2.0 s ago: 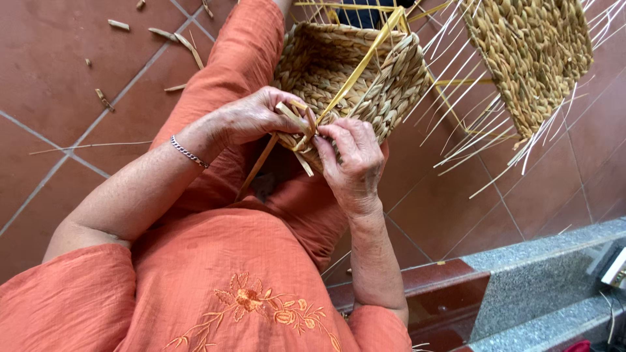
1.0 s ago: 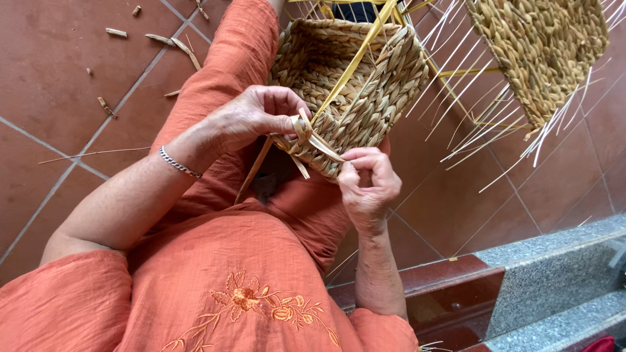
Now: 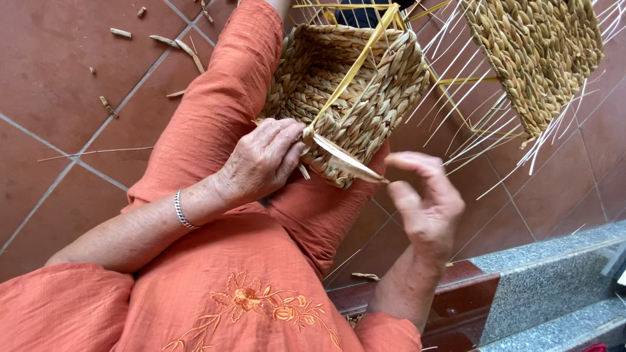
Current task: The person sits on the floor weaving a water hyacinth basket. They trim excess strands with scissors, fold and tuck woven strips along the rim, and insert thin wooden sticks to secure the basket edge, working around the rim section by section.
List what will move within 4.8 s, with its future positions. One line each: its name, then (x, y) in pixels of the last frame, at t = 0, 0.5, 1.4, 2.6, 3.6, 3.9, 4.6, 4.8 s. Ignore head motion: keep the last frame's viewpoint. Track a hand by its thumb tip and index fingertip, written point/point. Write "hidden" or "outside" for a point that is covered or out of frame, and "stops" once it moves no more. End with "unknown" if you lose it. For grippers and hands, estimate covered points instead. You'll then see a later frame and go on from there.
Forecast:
flat water hyacinth strand: (344, 159) (322, 147) (340, 146) (294, 81) (287, 99) (292, 105) (298, 110) (300, 114)
left hand: (300, 147)/(299, 126) (302, 143)/(299, 128) (308, 141)/(302, 140) (294, 65)/(281, 49) (286, 95)/(296, 94) (298, 112)/(304, 107) (300, 122)/(307, 112) (303, 125)/(310, 117)
right hand: (392, 179)/(395, 164) (324, 155)/(329, 158) (363, 139)/(354, 165) (317, 117)/(330, 108) (320, 122)/(334, 122) (319, 122)/(331, 122) (317, 124)/(327, 125) (317, 125)/(326, 123)

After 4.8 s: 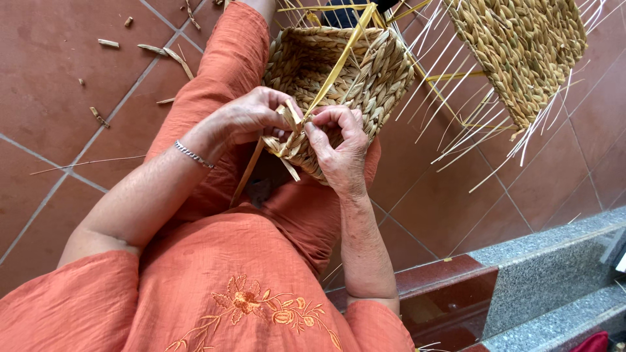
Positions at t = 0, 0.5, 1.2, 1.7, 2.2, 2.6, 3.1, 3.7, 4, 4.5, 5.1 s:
flat water hyacinth strand: (290, 115) (291, 114) (293, 114) (328, 145) (339, 136) (308, 137) (325, 133) (324, 57) (296, 56) (316, 110) (319, 113)
left hand: (294, 126)/(301, 119) (294, 122)/(301, 117) (293, 119)/(299, 121) (291, 128)/(297, 111) (301, 133)/(298, 127) (296, 144)/(282, 125) (292, 136)/(287, 136) (305, 109)/(299, 107) (301, 104)/(297, 110) (302, 109)/(313, 109) (307, 127)/(305, 95)
right hand: (307, 125)/(316, 124) (305, 126)/(311, 118) (310, 123)/(311, 124) (356, 157)/(359, 158) (392, 136)/(383, 124) (311, 151)/(312, 137) (339, 131)/(340, 142) (357, 45)/(320, 55) (348, 84)/(335, 89) (330, 117)/(331, 83) (323, 119)/(340, 119)

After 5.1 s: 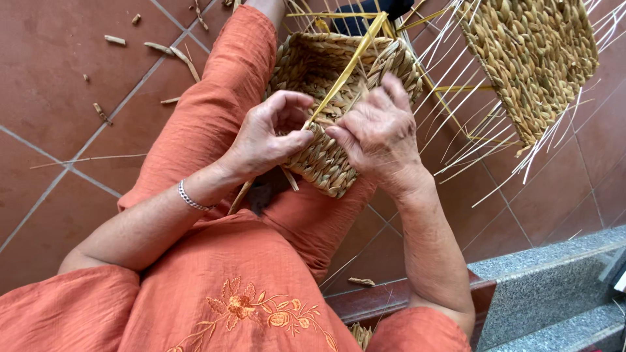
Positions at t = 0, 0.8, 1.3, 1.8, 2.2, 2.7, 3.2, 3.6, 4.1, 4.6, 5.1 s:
flat water hyacinth strand: (324, 123) (275, 61) (321, 113) (325, 112) (312, 83) (333, 94) (327, 102) (318, 79) (328, 88) (325, 83) (319, 51)
left hand: (311, 136)/(311, 103) (307, 101)/(307, 106) (310, 111)/(316, 115) (316, 127)/(311, 100) (310, 96)/(297, 79) (322, 99)/(323, 95) (321, 113)/(324, 104) (314, 92)/(308, 76) (319, 88)/(327, 92) (318, 98)/(315, 73) (322, 89)/(319, 81)
right hand: (328, 129)/(345, 130) (381, 44)/(340, 63) (333, 120)/(337, 92) (329, 108)/(344, 104) (300, 50)/(322, 49) (341, 100)/(345, 83) (329, 91)/(341, 87) (312, 60)/(334, 33) (337, 102)/(344, 84) (336, 67)/(341, 63) (315, 14)/outside

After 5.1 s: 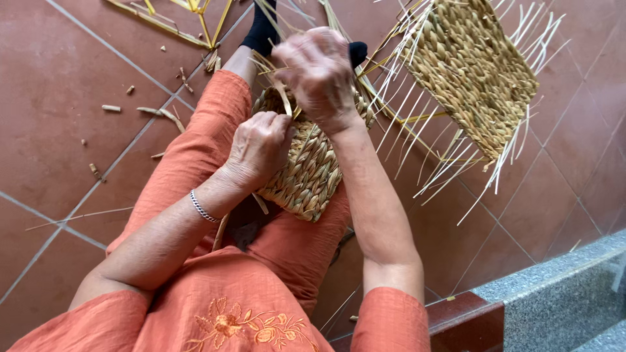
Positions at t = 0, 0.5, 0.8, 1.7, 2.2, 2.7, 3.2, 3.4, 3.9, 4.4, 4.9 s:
flat water hyacinth strand: (284, 98) (304, 120) (298, 113) (313, 113) (294, 97) (307, 108) (296, 97) (291, 90) (314, 94) (303, 112) (304, 107)
left hand: (292, 129)/(288, 122) (292, 123)/(299, 126) (294, 131)/(285, 107) (297, 115)/(303, 118) (294, 117)/(286, 92) (300, 105)/(301, 106) (297, 112)/(289, 101) (297, 115)/(292, 98) (300, 103)/(296, 94) (303, 106)/(301, 116) (305, 101)/(304, 117)
right hand: (275, 69)/(283, 57) (309, 126)/(314, 117) (305, 103)/(312, 99) (311, 118)/(311, 106) (284, 85)/(299, 81) (313, 96)/(317, 89) (300, 94)/(306, 88) (292, 87)/(295, 81) (325, 95)/(323, 93) (308, 117)/(310, 108) (307, 113)/(310, 107)

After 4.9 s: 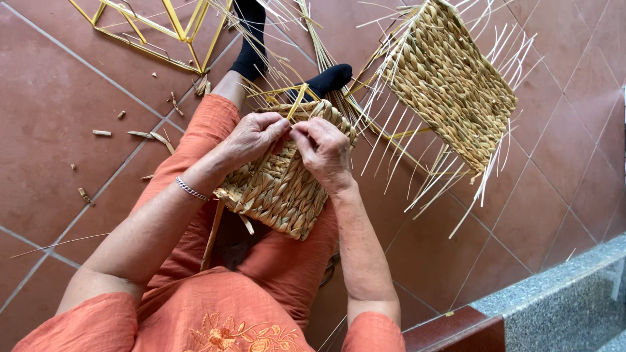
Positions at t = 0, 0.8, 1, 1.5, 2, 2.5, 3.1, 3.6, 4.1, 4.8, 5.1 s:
woven water hyacinth basket: (286, 168) (283, 168) (285, 168) (286, 164) (296, 159) (298, 159) (293, 157) (296, 151) (281, 173) (280, 184) (280, 183)
left hand: (291, 121)/(291, 136) (292, 119)/(289, 123) (297, 119)/(292, 123) (211, 150)/(219, 145) (237, 202)/(238, 189) (267, 202)/(263, 196) (263, 199)/(262, 183) (257, 196)/(267, 183) (272, 182)/(280, 178) (261, 208)/(251, 210) (257, 207)/(256, 209)
right hand: (293, 133)/(296, 127) (300, 125)/(302, 111) (299, 122)/(302, 109) (348, 151)/(352, 142) (305, 215)/(330, 197) (316, 213)/(339, 197) (262, 213)/(268, 213) (287, 197)/(289, 201) (312, 186)/(315, 180) (271, 225)/(283, 218) (266, 222)/(272, 214)

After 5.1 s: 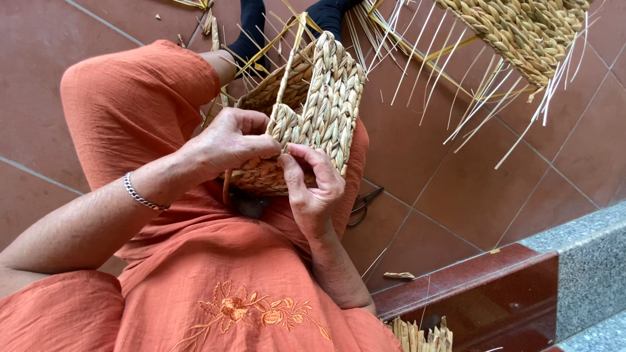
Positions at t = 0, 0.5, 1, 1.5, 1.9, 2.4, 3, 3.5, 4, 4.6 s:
woven water hyacinth basket: (296, 115) (293, 114) (292, 112) (292, 114) (292, 114) (292, 113) (296, 112) (294, 116) (298, 105) (283, 94)
left hand: (276, 144)/(276, 147) (287, 154)/(290, 152) (272, 148)/(285, 150) (282, 155)/(290, 149) (278, 155)/(286, 150) (281, 133)/(289, 132) (276, 131)/(282, 139) (244, 146)/(258, 138) (262, 121)/(269, 126) (240, 91)/(255, 99)
right hand: (285, 157)/(291, 149) (289, 156)/(291, 155) (293, 156)/(304, 148) (284, 165)/(291, 154) (290, 162)/(298, 154) (292, 166)/(305, 150) (293, 172)/(306, 148) (329, 170)/(347, 140) (313, 161)/(338, 131) (290, 155)/(318, 128)

